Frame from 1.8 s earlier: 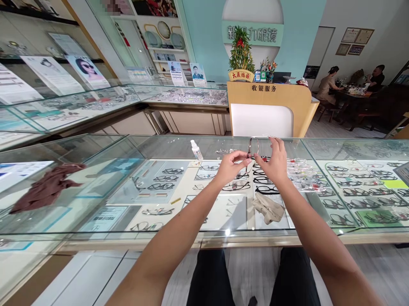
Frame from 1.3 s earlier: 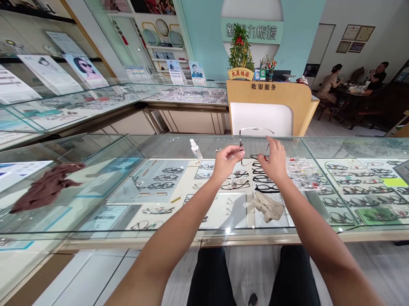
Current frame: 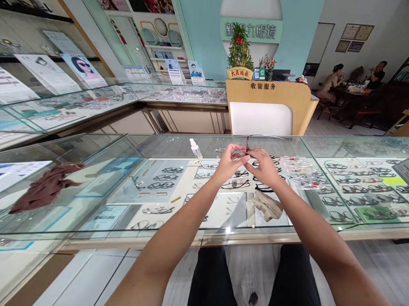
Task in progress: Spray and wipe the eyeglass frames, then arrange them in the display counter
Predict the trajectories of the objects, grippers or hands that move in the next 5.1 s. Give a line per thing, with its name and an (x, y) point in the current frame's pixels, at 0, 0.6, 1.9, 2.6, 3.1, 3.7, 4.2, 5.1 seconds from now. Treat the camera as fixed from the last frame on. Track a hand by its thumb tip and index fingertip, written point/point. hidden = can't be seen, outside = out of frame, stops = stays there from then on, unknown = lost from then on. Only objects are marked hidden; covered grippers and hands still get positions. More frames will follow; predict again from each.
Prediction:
brown round-frame eyeglasses: (247, 150) (261, 144) (246, 154) (259, 144) (263, 141) (267, 138) (267, 138) (251, 151)
small white spray bottle: (196, 150) (195, 149) hidden (214, 146) (196, 149) stops
beige cleaning cloth: (268, 206) (268, 206) (268, 206) (268, 206) (268, 206) (268, 206) (268, 206) (232, 169)
left hand: (250, 156)/(240, 150) (208, 145)/(193, 146) unknown
right hand: (244, 162)/(241, 154) (258, 146)/(252, 150) (247, 155)/(238, 161) (259, 143)/(250, 146) (264, 140)/(255, 142) (268, 137)/(259, 139) (268, 137)/(259, 139) (253, 151)/(243, 158)

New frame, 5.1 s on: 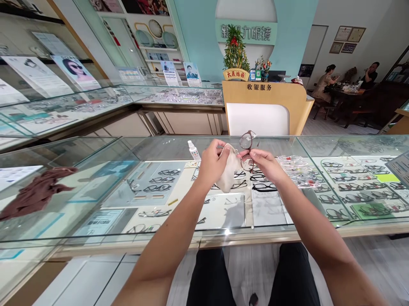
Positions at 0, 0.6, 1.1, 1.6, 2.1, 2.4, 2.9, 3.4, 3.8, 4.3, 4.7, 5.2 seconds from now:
brown round-frame eyeglasses: (247, 151) (249, 148) (253, 144) (250, 146) (248, 148) (246, 149) (249, 149) (246, 151) (247, 149) (240, 160) stops
beige cleaning cloth: (228, 169) (235, 164) (245, 155) (243, 164) (246, 168) (243, 165) (247, 165) (239, 167) (234, 165) (229, 162) (233, 160) (235, 161)
left hand: (230, 145)/(226, 149) (238, 145)/(231, 151) (246, 154)/(247, 156) (251, 160)/(247, 162) (251, 161)/(248, 164) (254, 162)/(248, 155) (249, 155)/(247, 164) (244, 151)/(242, 160) (229, 141)/(236, 149) (233, 142)/(234, 153) (245, 154)/(236, 155) (242, 151)/(241, 148)
right hand: (249, 151)/(240, 158) (249, 148)/(241, 151) (252, 146)/(242, 154) (250, 149)/(240, 153) (250, 150)/(240, 152) (248, 151)/(235, 151) (250, 149)/(241, 152) (247, 150)/(236, 151) (250, 150)/(241, 153) (242, 155)/(237, 166) stops

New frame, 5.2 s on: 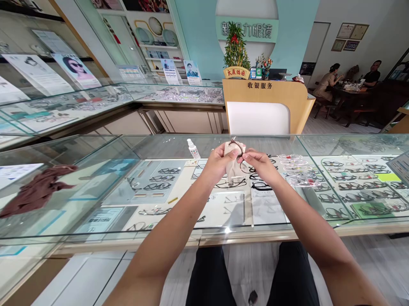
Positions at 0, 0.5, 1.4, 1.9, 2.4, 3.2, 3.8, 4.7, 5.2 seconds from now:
brown round-frame eyeglasses: (240, 156) (238, 159) (243, 153) (261, 142) (241, 157) (240, 157) (265, 136) (254, 156) (244, 141)
beige cleaning cloth: (233, 159) (232, 164) (231, 161) (247, 187) (232, 155) (232, 150) (246, 201) (253, 205) (253, 205)
left hand: (241, 150)/(240, 147) (235, 143)/(235, 152) (219, 134)/(227, 147) (258, 165)/(252, 179) (223, 132)/(237, 136) (220, 137)/(234, 133) (265, 177)/(269, 188) (251, 160)/(241, 139) (241, 147)/(224, 129)
right hand: (242, 154)/(239, 165) (236, 158)/(235, 169) (247, 150)/(242, 159) (263, 137)/(256, 146) (237, 159)/(239, 164) (236, 159)/(234, 161) (270, 132)/(260, 140) (255, 152)/(254, 165) (254, 149)/(258, 129)

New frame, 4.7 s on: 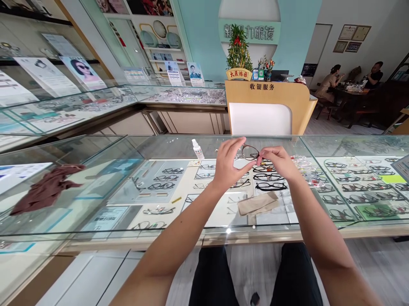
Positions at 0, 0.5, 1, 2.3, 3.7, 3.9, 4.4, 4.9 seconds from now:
brown round-frame eyeglasses: (259, 156) (249, 141) (251, 78) (254, 78) (247, 82) (248, 79) (246, 77) (238, 78)
left hand: (255, 160)/(245, 139) (246, 147)/(229, 129) (242, 97)/(215, 67) (234, 101)/(218, 73) (234, 106)/(209, 66) (236, 106)/(209, 64) (240, 101)/(214, 69) (236, 100)/(192, 63)
right hand: (260, 152)/(259, 165) (259, 150)/(263, 130) (268, 94)/(283, 65) (272, 96)/(287, 53) (266, 102)/(267, 83) (268, 100)/(271, 76) (264, 100)/(287, 37) (278, 90)/(275, 59)

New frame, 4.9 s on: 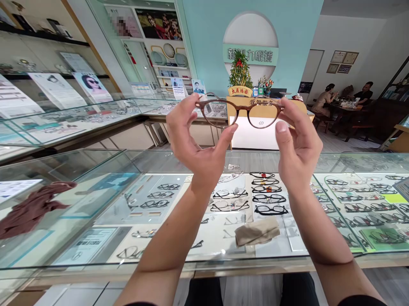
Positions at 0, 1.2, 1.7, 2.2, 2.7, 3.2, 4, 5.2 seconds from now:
brown round-frame eyeglasses: (240, 112) (246, 118) (249, 117) (246, 116) (254, 125) (253, 132) hidden hidden
clear thin-frame eyeglasses: hidden hidden hidden hidden hidden hidden (236, 169) (233, 157)
left hand: (237, 131)/(196, 99) (239, 136)/(203, 97) (239, 136)/(207, 99) (239, 130)/(208, 97) (233, 116)/(240, 122) (244, 122)/(253, 138) (232, 174)/(230, 174) (229, 158)/(229, 163)
right hand: (279, 125)/(276, 96) (285, 119)/(272, 110) (288, 119)/(275, 109) (283, 116)/(274, 122) (252, 139)/(248, 117) (248, 143)/(247, 131) (247, 172)/(246, 175) (243, 169)/(241, 169)

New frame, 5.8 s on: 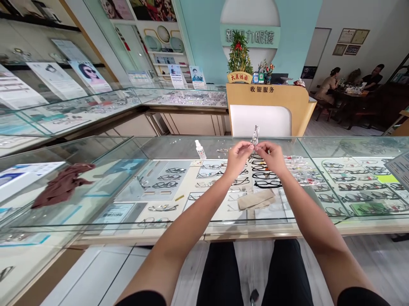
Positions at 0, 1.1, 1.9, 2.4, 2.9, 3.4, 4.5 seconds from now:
small white spray bottle: (200, 150) (200, 150) (200, 150) (200, 150) (200, 150) hidden (238, 156)
clear thin-frame eyeglasses: (254, 143) (253, 147) (238, 137) (248, 143) (257, 142) (265, 139) (254, 145)
left hand: (256, 145)/(251, 146) (253, 156)/(250, 153) (242, 144)/(238, 143) (250, 151)/(244, 146) (219, 137)/(210, 135) unknown
right hand: (252, 145)/(255, 150) (257, 145)/(265, 136) (261, 154)/(259, 143) (243, 160)/(241, 147) (250, 150)/(248, 147) (262, 139)/(257, 144) (253, 144)/(248, 150)

